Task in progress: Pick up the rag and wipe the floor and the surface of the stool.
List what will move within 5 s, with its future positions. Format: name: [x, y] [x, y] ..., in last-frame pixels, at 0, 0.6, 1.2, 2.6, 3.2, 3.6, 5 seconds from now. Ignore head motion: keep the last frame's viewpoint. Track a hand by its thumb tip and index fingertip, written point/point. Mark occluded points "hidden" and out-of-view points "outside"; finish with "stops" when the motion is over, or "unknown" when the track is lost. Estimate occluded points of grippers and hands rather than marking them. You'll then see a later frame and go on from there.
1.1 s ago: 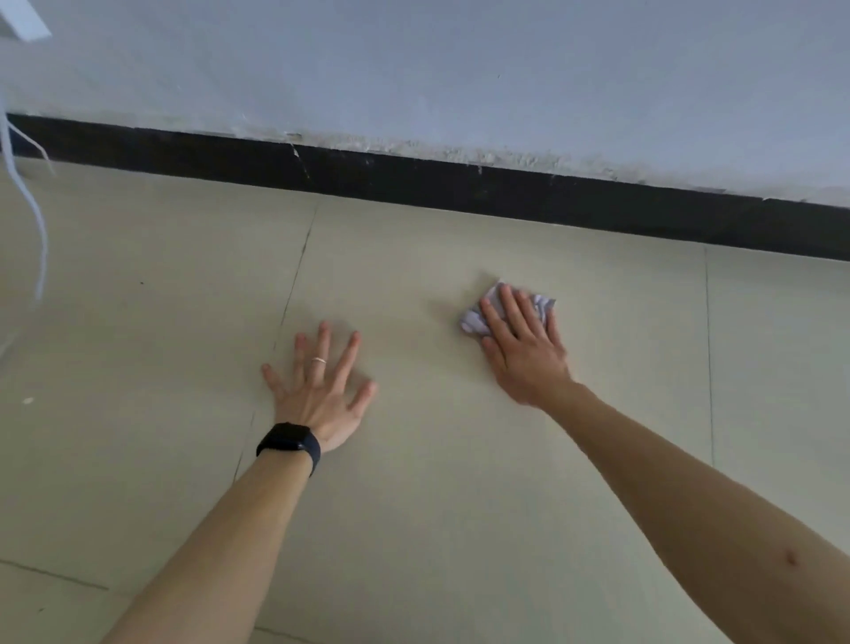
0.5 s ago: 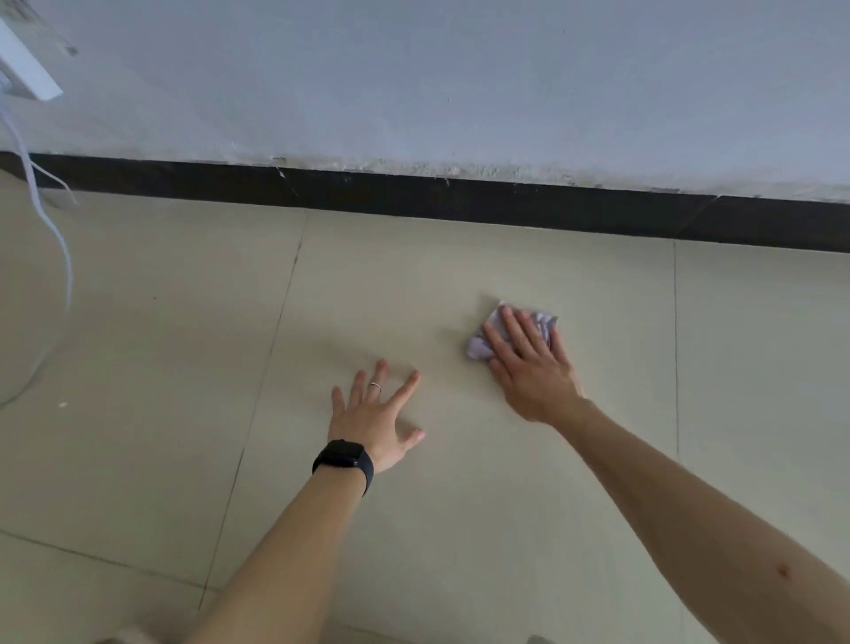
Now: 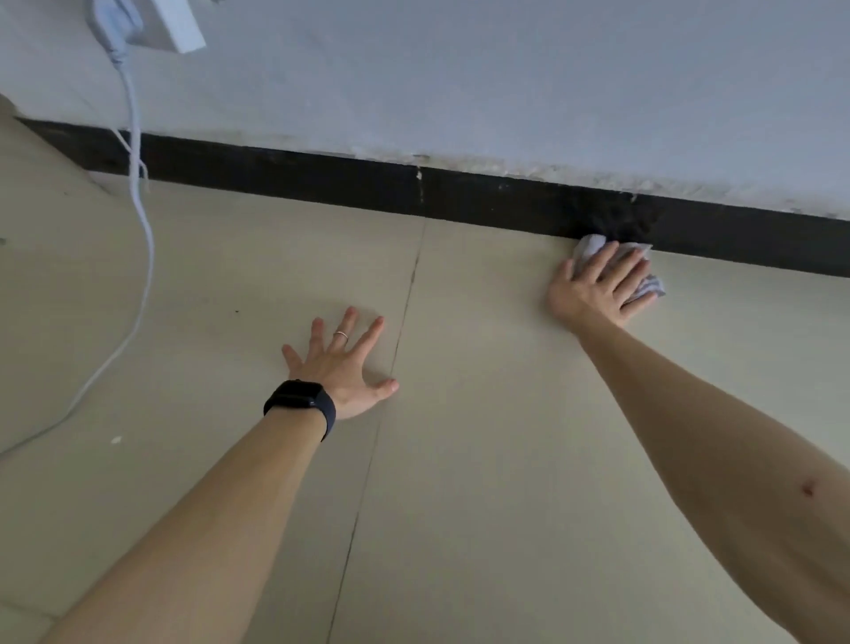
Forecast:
small grey-lilac rag: [618, 264] [497, 349] [427, 235] [348, 228] [215, 357] [205, 423] [356, 640]
left hand: [399, 379]/[378, 316] [355, 387]/[335, 324] [351, 384]/[322, 317] [255, 464]/[237, 390] [250, 465]/[239, 394] [143, 516]/[148, 467] [338, 528]/[318, 453]
right hand: [570, 262]/[612, 248] [469, 372]/[482, 333] [388, 233]/[433, 223] [325, 237]/[340, 211] [213, 385]/[201, 357] [198, 463]/[186, 424] outside

